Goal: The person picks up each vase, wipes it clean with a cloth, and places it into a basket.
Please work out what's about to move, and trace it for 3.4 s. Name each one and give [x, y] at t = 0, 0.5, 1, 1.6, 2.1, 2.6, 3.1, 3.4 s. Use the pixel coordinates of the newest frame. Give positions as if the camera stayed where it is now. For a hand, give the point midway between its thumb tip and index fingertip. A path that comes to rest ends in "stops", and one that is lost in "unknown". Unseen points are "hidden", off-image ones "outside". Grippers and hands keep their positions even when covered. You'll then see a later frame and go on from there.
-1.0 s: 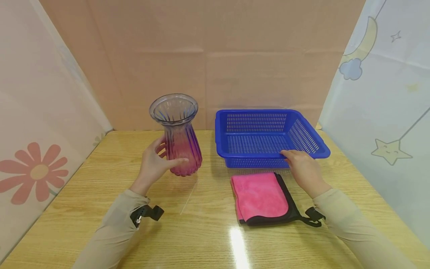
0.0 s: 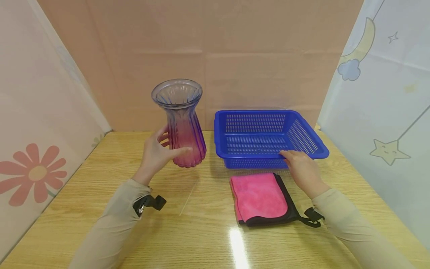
purple and pink ribbed glass vase: [183, 127] [188, 119] [194, 114] [202, 108] [212, 103] [224, 100] [231, 99] [240, 100]
left hand: [183, 135] [189, 127] [194, 121] [200, 116] [208, 111] [219, 109] [227, 109] [232, 109]

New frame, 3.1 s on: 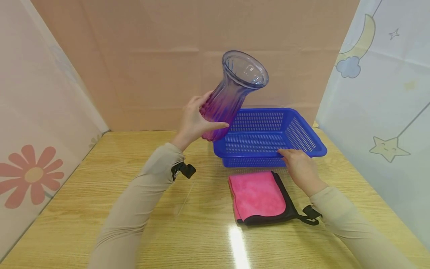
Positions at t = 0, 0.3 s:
purple and pink ribbed glass vase: [228, 97] [237, 98]

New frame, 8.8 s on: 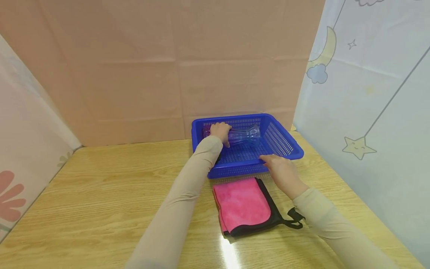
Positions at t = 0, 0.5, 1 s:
left hand: [234, 137] [234, 135] [237, 127]

